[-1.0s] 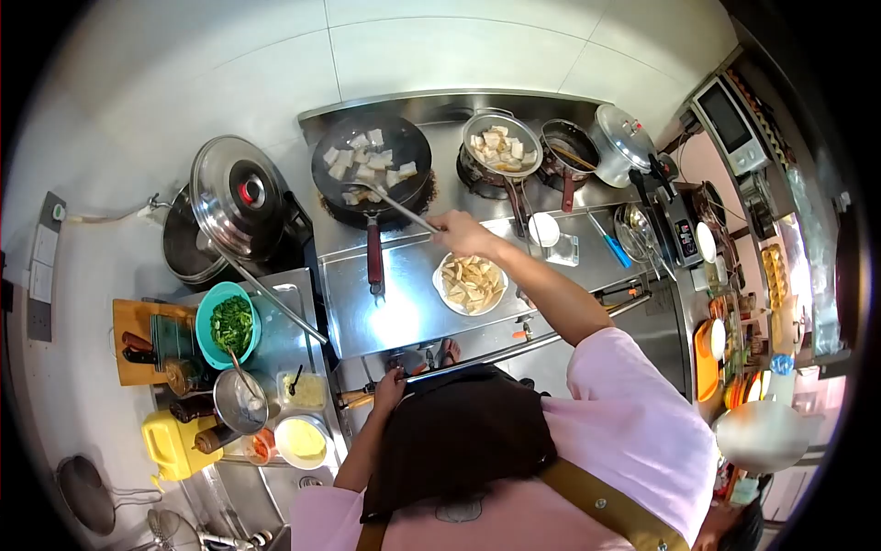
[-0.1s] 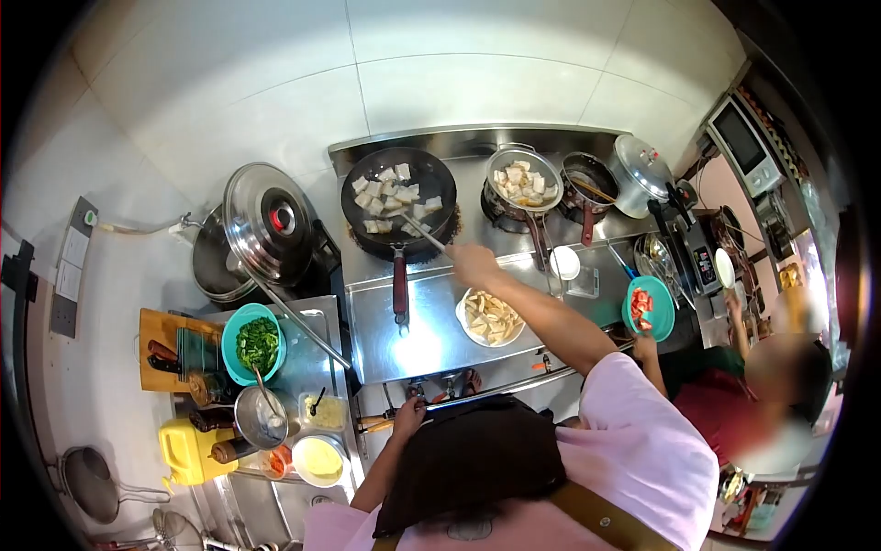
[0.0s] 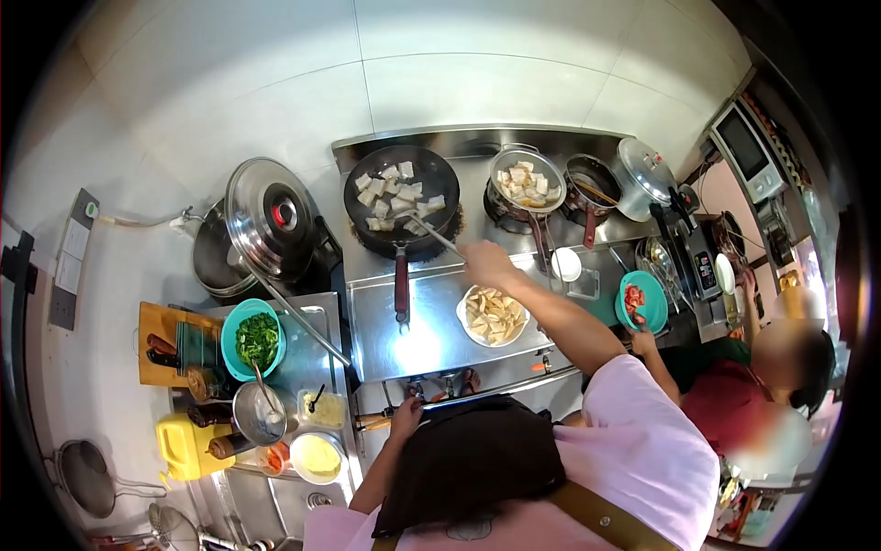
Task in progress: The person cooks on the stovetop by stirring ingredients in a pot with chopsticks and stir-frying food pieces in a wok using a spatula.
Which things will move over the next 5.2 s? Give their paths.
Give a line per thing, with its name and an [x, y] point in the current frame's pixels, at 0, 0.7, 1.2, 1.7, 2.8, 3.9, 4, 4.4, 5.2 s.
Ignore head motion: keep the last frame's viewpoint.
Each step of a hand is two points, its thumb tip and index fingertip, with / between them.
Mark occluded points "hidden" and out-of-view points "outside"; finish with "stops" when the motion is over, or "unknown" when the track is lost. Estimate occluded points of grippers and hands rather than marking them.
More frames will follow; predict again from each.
long metal spatula: [435, 234] [430, 239] [438, 222] [437, 214] [465, 213] [434, 232] [433, 228] [453, 227] [450, 229]
left hand: [422, 408]/[420, 400] [424, 409]/[421, 402] [419, 410]/[416, 402] [418, 408]/[414, 400] [417, 414]/[414, 404] [417, 294]/[412, 300] [415, 294]/[410, 301] [415, 288]/[411, 293] [419, 290]/[415, 293]
right hand: [468, 265]/[461, 255] [466, 266]/[458, 257] [473, 255]/[467, 244] [471, 239]/[466, 232] [505, 235]/[501, 228] [485, 257]/[469, 247] [479, 254]/[465, 244] [497, 245]/[479, 236] [493, 251]/[488, 247]

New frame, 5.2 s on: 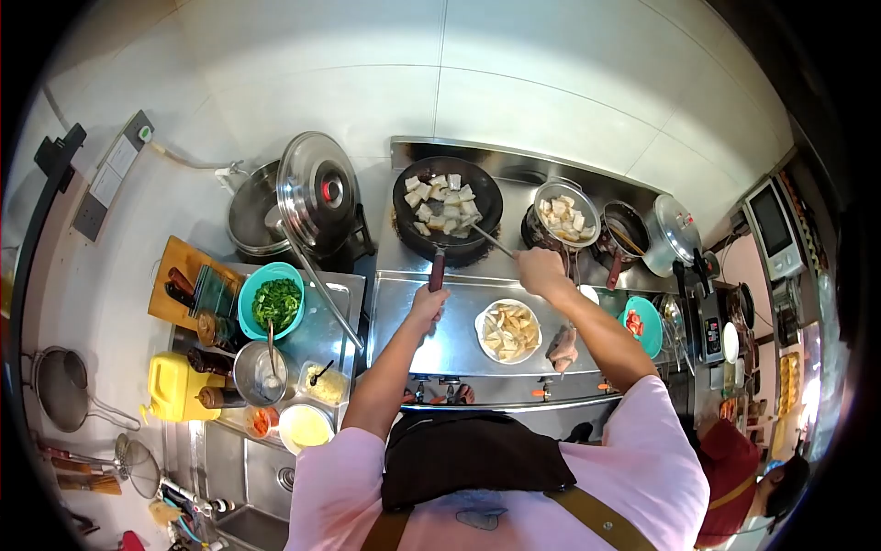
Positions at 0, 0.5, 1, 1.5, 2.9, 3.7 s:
long metal spatula: [493, 240] [490, 233] [476, 241] [456, 231] [476, 224] [485, 221]
left hand: [450, 290]/[444, 293] [451, 291]/[444, 293] [450, 291]/[443, 292] [453, 278]/[446, 284] [458, 278]/[454, 284] [470, 283]/[464, 289]
right hand: [528, 268]/[523, 264] [523, 264]/[512, 254] [517, 273]/[506, 262] [484, 261]/[477, 255] [494, 252]/[487, 245] [494, 251]/[490, 248]

